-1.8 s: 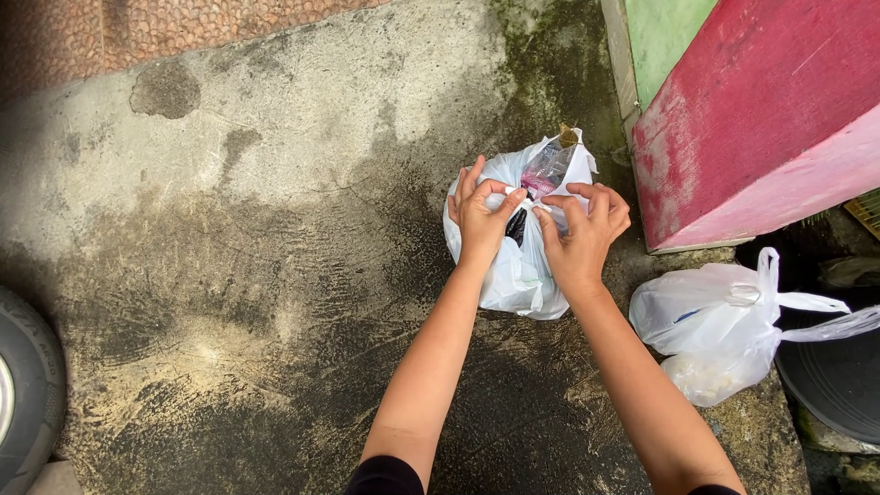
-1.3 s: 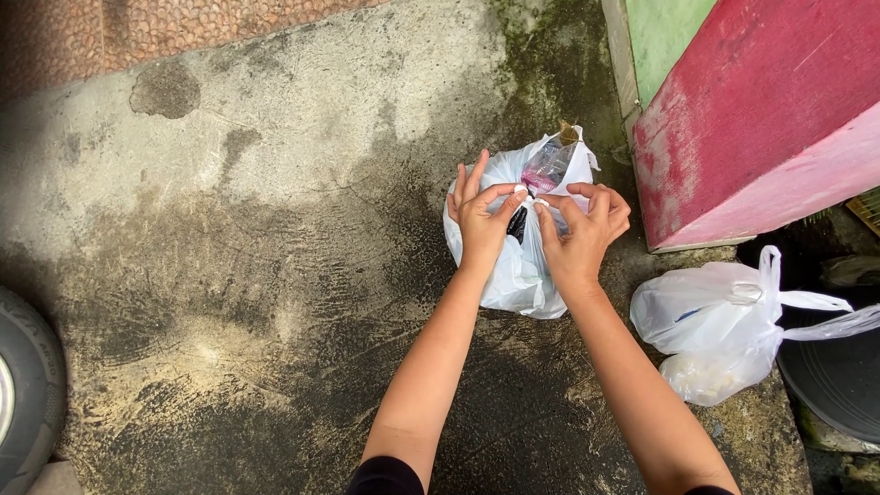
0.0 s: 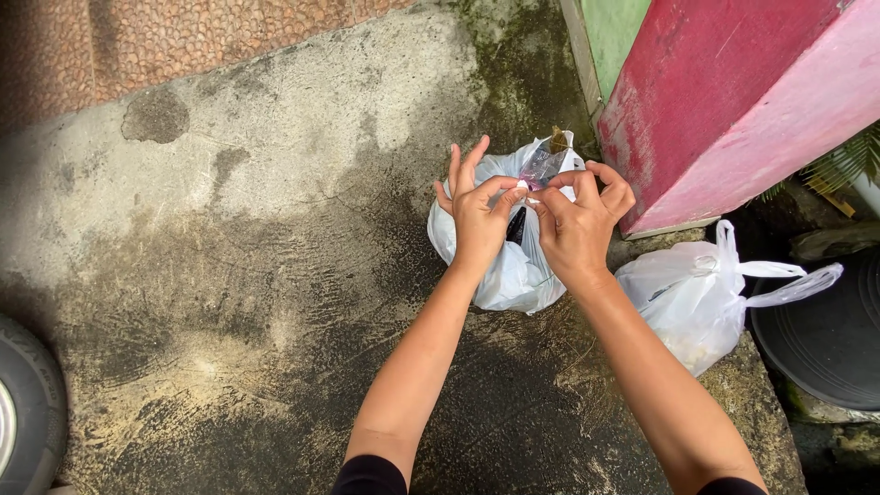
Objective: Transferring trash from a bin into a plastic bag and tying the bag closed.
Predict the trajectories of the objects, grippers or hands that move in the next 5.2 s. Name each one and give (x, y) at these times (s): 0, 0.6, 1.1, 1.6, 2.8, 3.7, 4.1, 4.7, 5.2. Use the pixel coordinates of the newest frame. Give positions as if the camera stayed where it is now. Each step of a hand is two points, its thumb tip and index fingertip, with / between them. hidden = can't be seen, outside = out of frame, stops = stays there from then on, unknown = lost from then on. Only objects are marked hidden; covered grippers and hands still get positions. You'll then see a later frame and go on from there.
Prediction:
large knotted white plastic trash bag: (507, 231) (583, 265) (778, 393) outside (764, 424) (728, 427) stops
left hand: (527, 188)/(520, 184) (583, 232)/(581, 243) (822, 406)/(822, 418) outside (755, 401)/(746, 408) (711, 382)/(710, 369) (588, 238)/(581, 247) (502, 242)/(481, 213) (416, 290)/(398, 176)
right hand: (532, 196)/(537, 201) (598, 238)/(600, 244) (875, 453)/(853, 427) outside (763, 419)/(767, 413) (745, 370)/(742, 355) (609, 242)/(614, 220) (519, 221)/(527, 182) (536, 299)/(533, 170)

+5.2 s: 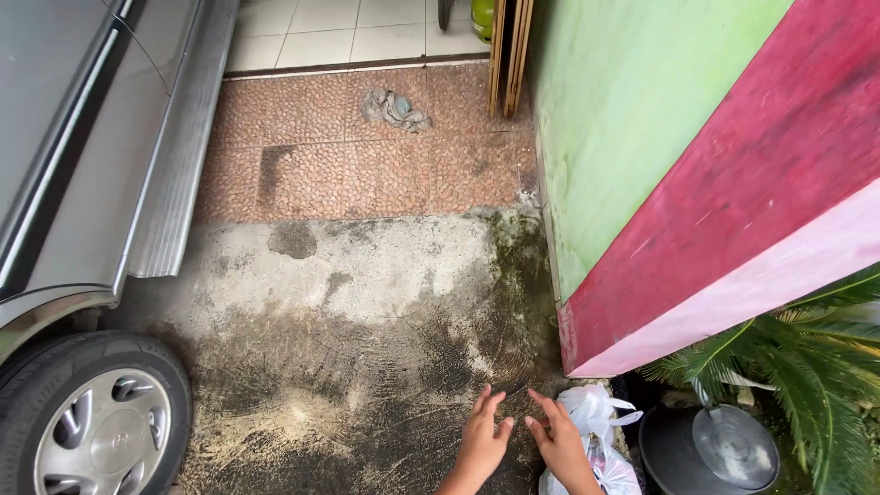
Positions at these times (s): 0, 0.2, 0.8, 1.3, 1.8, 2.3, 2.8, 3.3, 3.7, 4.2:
left hand: (511, 418)/(504, 392) (439, 380)/(430, 357) (320, 166)/(316, 149) (348, 55)/(346, 63) outside outside outside outside outside outside
right hand: (527, 421)/(529, 391) (527, 402)/(517, 384) (336, 155)/(334, 130) (382, 45)/(387, 37) outside outside outside outside outside outside

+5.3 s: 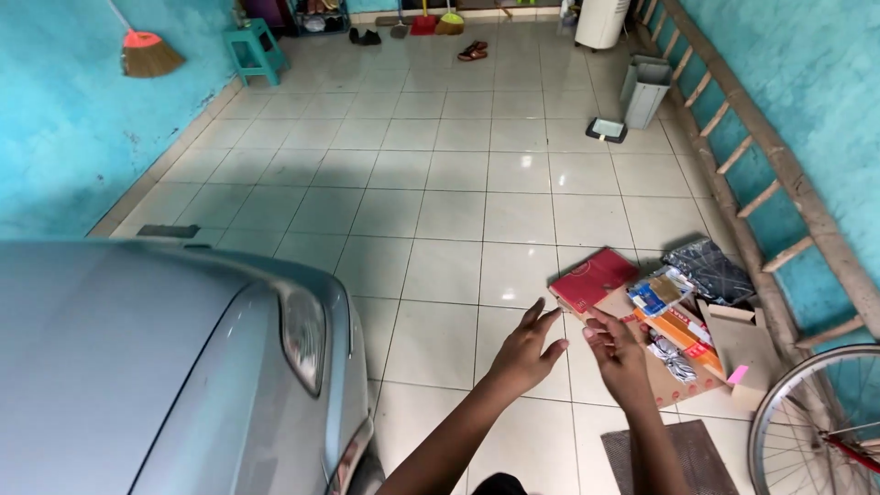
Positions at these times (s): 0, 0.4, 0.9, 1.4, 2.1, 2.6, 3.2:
left hand: (565, 342)/(559, 308) (585, 201)/(586, 179) (552, 101)/(551, 89) (553, 48)/(558, 40) outside outside outside
right hand: (588, 332)/(590, 309) (604, 203)/(609, 196) (558, 103)/(561, 94) (567, 55)/(574, 49) outside outside outside

